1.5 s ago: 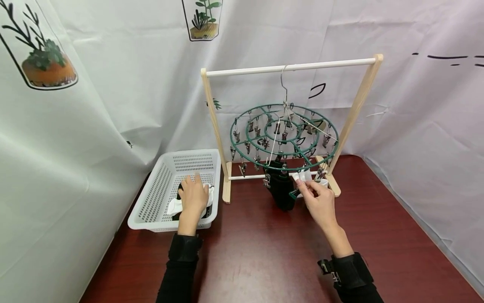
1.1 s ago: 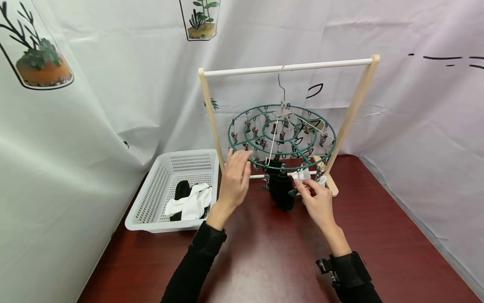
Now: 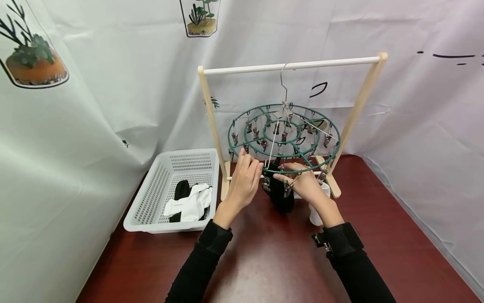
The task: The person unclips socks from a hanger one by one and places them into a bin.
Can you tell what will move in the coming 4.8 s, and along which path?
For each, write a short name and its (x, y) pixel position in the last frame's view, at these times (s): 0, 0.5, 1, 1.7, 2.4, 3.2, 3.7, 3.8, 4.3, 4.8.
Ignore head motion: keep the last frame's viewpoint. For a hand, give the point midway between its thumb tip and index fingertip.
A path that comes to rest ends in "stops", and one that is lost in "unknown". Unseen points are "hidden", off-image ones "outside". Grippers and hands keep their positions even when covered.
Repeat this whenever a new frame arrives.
black sock: (281, 194) (281, 194) (281, 194) (269, 212) (268, 211) (231, 198) (201, 186) (195, 184) (198, 192) (199, 195)
left hand: (261, 169) (259, 164) (260, 189) (274, 198) (272, 197) (233, 184) (197, 180) (193, 178) (197, 189) (199, 187)
right hand: (280, 173) (280, 176) (280, 174) (290, 179) (295, 178) (293, 181) (292, 181) (293, 180) (294, 181) (298, 181)

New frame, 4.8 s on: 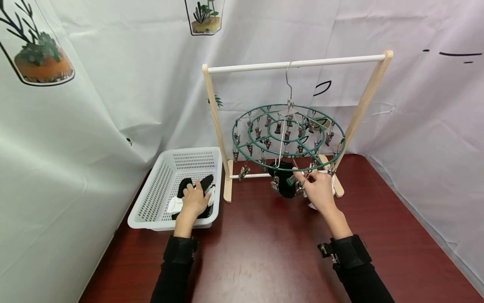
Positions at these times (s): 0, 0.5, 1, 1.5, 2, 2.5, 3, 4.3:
black sock: (203, 194) (199, 207) (199, 207) (199, 207) (199, 207) (199, 207) (199, 207) hidden
black sock: (285, 180) (285, 180) (285, 180) (279, 197) (274, 196) (271, 197) (258, 206) (199, 202)
left hand: (203, 186) (232, 177) (248, 183) (268, 182) (275, 186) (274, 186) (261, 188) (193, 195)
right hand: (303, 180) (310, 173) (284, 155) (287, 161) (293, 164) (296, 165) (300, 163) (300, 167)

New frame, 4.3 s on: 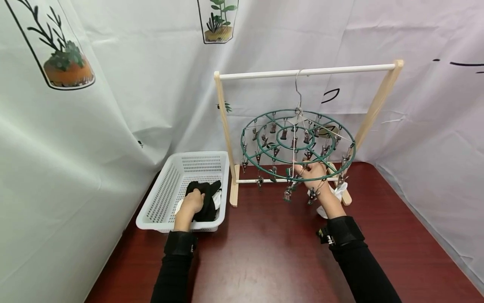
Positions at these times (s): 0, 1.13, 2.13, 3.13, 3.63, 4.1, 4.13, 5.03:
white sock: (336, 196) (336, 196) (336, 196) (336, 196) (307, 222) (308, 228) (307, 228) (291, 223)
left hand: (199, 194) (321, 178) (279, 173) (277, 171) (300, 208) (311, 222) (310, 221) (302, 215)

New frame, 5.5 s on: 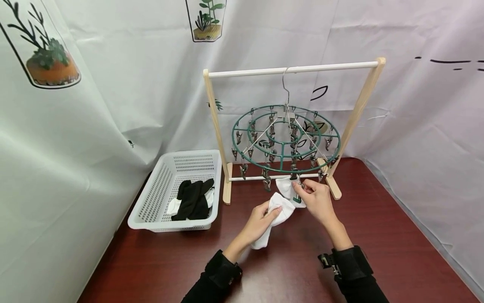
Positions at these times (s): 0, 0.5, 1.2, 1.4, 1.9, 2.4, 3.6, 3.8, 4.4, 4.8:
white sock: (275, 215) (235, 190) (207, 188) (207, 194) (207, 195) (207, 194) (196, 203) stops
white sock: (288, 190) (288, 190) (288, 190) (288, 190) (288, 190) (288, 190) (288, 190) (277, 195) (277, 201) (275, 197)
left hand: (282, 210) (240, 185) (204, 185) (205, 193) (206, 195) (207, 195) (254, 194) (275, 193) (280, 197) (279, 197)
right hand: (305, 191) (303, 192) (303, 193) (304, 192) (303, 187) (313, 176) (294, 174) (293, 172) (293, 174) (301, 178)

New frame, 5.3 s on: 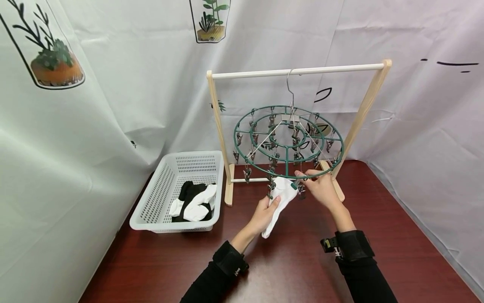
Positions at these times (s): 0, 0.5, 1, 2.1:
white sock: (280, 202) (280, 202) (278, 202) (210, 191)
left hand: (283, 199) (282, 200) (279, 200) (210, 182)

